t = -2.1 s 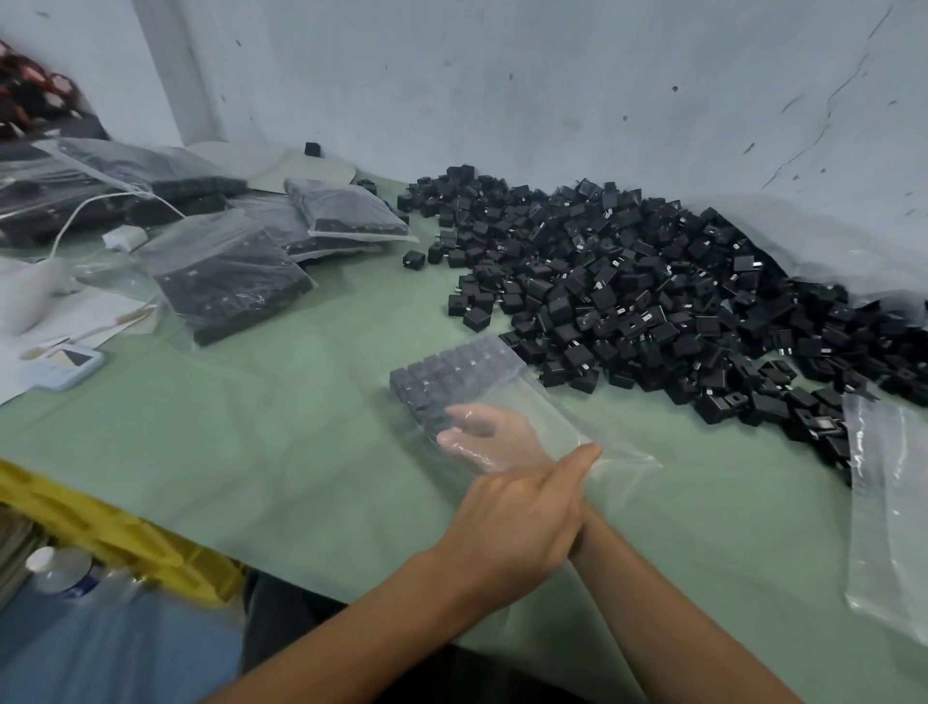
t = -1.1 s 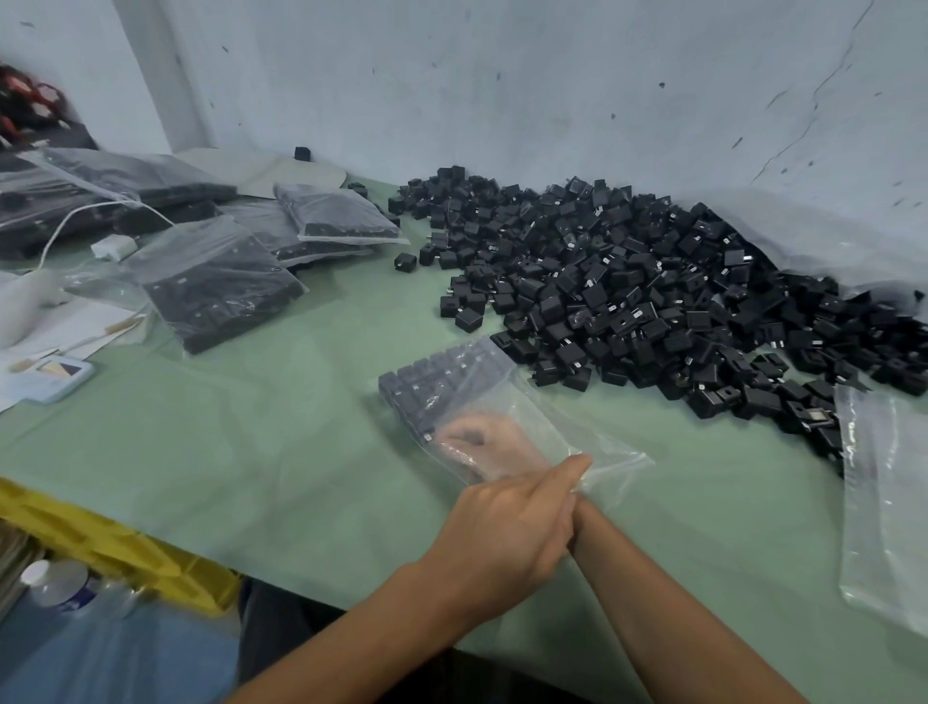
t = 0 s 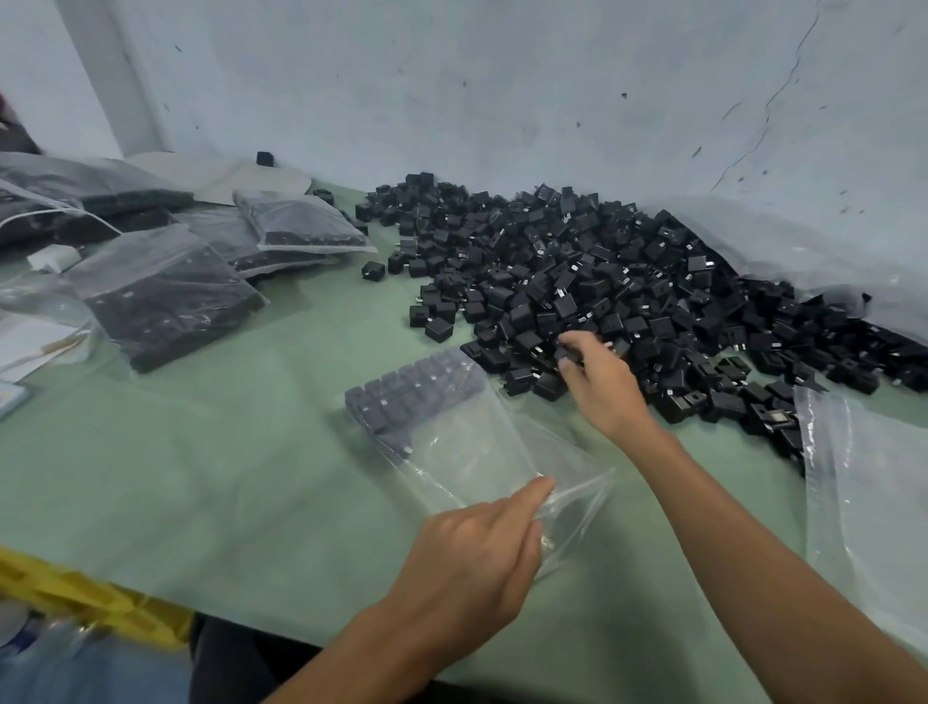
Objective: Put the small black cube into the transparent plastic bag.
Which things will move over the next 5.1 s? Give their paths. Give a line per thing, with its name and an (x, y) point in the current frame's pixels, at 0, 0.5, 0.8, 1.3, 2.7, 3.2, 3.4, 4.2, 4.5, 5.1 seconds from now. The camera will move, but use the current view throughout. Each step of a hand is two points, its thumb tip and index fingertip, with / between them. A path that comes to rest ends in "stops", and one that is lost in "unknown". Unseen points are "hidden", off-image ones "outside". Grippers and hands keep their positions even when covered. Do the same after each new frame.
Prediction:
transparent zip bag partly filled with black cubes: (461, 441) (460, 435) (456, 432) (455, 432) (459, 451) (453, 442) (455, 443) (481, 456) (485, 438) (487, 443)
small black cube: hidden (594, 416) (594, 416) (594, 416) (656, 451) (490, 465) (450, 437) (441, 428) (450, 413) hidden
left hand: (539, 527)/(549, 481) (540, 515)/(553, 467) (530, 511)/(542, 461) (533, 521)/(544, 471) (542, 526)/(551, 476) (536, 509)/(547, 456) (538, 505)/(547, 451) (423, 390)/(420, 368) (430, 381)/(429, 361) (435, 378)/(435, 367)
right hand: (567, 361)/(563, 343) (529, 510)/(510, 524) unknown

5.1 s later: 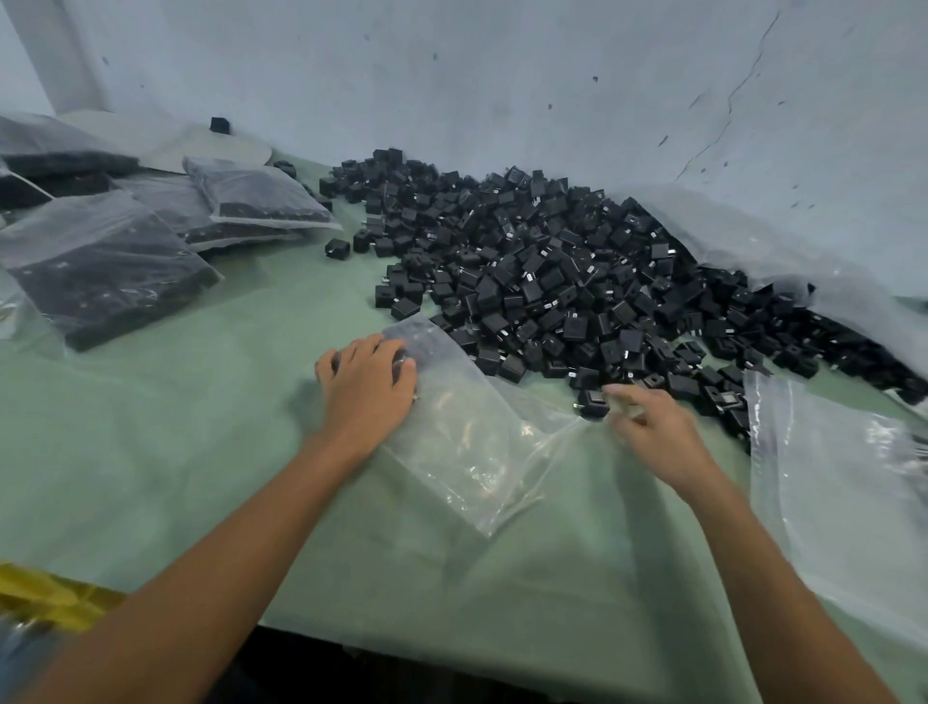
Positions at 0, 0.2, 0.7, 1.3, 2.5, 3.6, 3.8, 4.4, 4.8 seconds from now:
small black cube: (592, 405) (602, 409) (499, 453) (447, 385) (429, 393) hidden hidden hidden hidden
small black cube: (584, 379) (584, 379) (584, 379) (584, 379) (584, 379) (580, 391) (629, 406) (482, 427) (448, 383)
left hand: (400, 358)/(401, 348) (396, 355)/(397, 347) (376, 362)/(372, 342) (385, 370)/(374, 341) (407, 353)/(383, 330) (411, 356)/(382, 330) stops
right hand: (613, 416)/(603, 394) (579, 416)/(592, 401) (508, 452)/(488, 452) (449, 383)/(440, 383) (421, 380)/(415, 363) (563, 398)/(583, 384) (628, 409)/(633, 399) (475, 412)/(467, 417) (441, 385)/(434, 380)

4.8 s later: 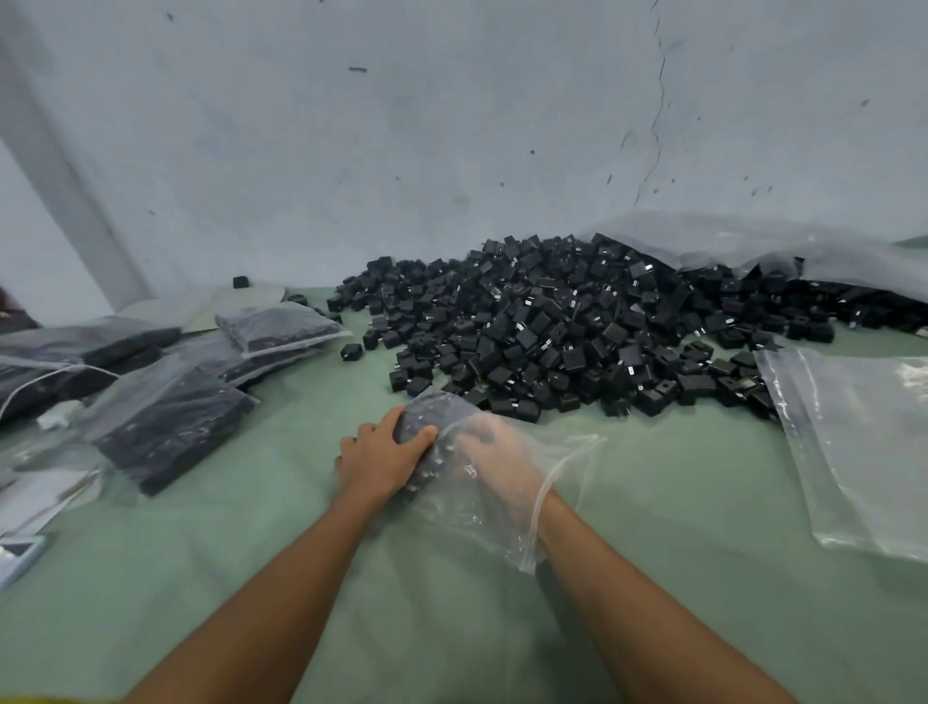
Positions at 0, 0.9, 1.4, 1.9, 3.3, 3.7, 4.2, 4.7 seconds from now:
small black cube: (615, 406) (615, 406) (615, 406) (615, 406) (499, 464) (479, 433) (476, 432) hidden
left hand: (432, 425)/(404, 412) (433, 425)/(403, 410) (432, 425)/(404, 414) (452, 409)/(407, 396) (448, 409)/(408, 396) (449, 410)/(407, 396) (448, 409)/(408, 394) (452, 398)/(424, 397)
right hand: (460, 441)/(453, 439) (466, 444)/(474, 427) (454, 430)/(461, 420) (508, 529)/(492, 495) (490, 475)/(488, 473) (479, 442)/(477, 430) (480, 438)/(479, 421) (473, 441)/(471, 420)

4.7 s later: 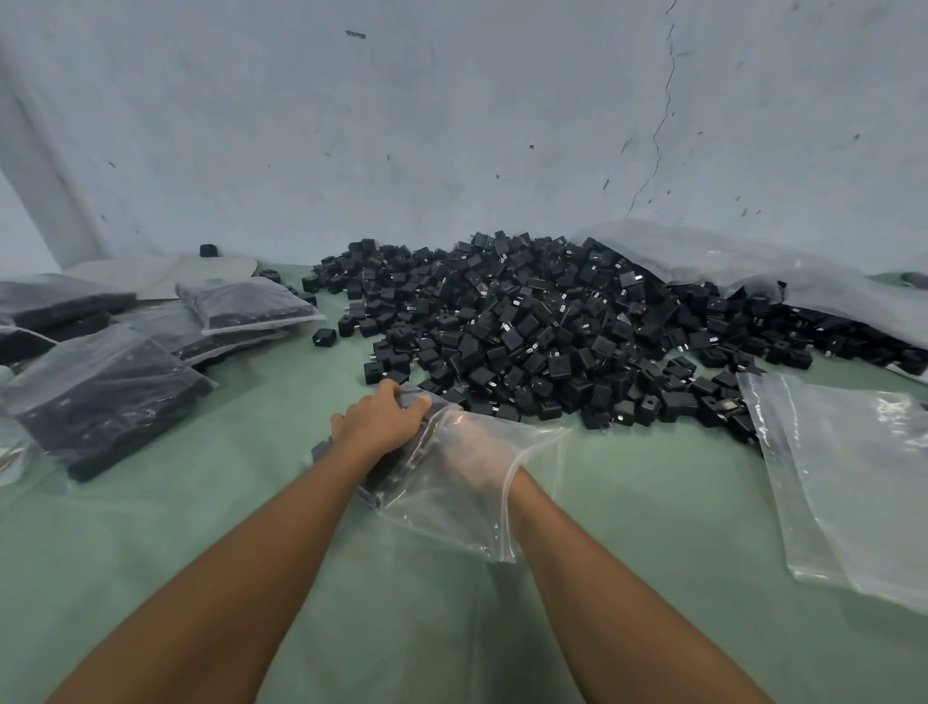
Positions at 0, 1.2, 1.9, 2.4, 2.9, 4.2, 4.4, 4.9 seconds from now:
transparent zip bag partly filled with black cubes: (447, 469) (457, 487) stops
small black cube: (622, 412) (617, 481) (465, 429) (464, 429) hidden hidden hidden hidden
right hand: (448, 445)/(448, 422) (619, 467)/(599, 465) (468, 431)/(459, 436) (487, 438)/(479, 441) unknown

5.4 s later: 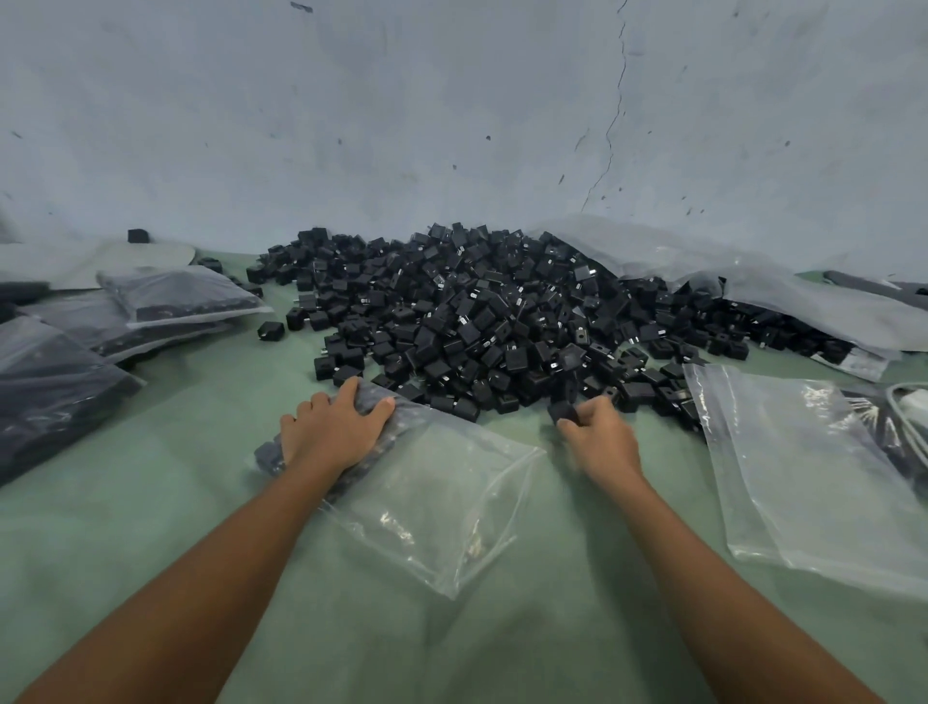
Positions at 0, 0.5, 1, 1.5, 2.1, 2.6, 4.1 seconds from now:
small black cube: (563, 414) (496, 515) (360, 484) (347, 511) hidden hidden hidden
left hand: (389, 395)/(351, 375) (389, 397)/(352, 377) (387, 398)/(353, 377) (374, 373)/(359, 388) (355, 411)/(344, 396) (356, 411)/(343, 395) (365, 416)/(343, 403)
right hand: (561, 418)/(574, 420) (479, 531)/(491, 513) (368, 511)/(354, 494) (366, 515)/(354, 488) (369, 517)/(370, 518) (359, 519)/(374, 513) (366, 522)/(361, 522)

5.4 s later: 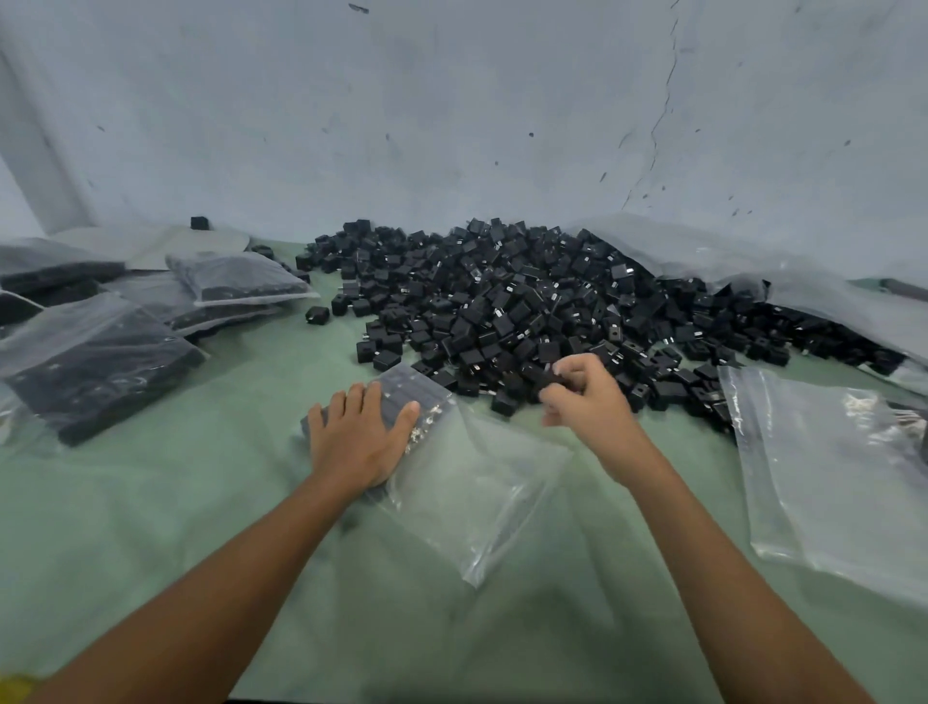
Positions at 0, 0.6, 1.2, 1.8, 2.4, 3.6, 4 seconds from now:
small black cube: (552, 385) (447, 465) (426, 455) (415, 458) (402, 471) hidden hidden
left hand: (411, 402)/(375, 380) (404, 391)/(375, 381) (406, 391)/(376, 383) (407, 394)/(375, 381) (376, 390)/(378, 405) (402, 405)/(383, 397) (409, 407)/(382, 397)
right hand: (546, 397)/(548, 379) (448, 474)/(440, 469) (426, 475)/(420, 461) (425, 460)/(416, 455) (419, 478)/(415, 467) (421, 461)/(415, 462) (525, 558)/(501, 561)

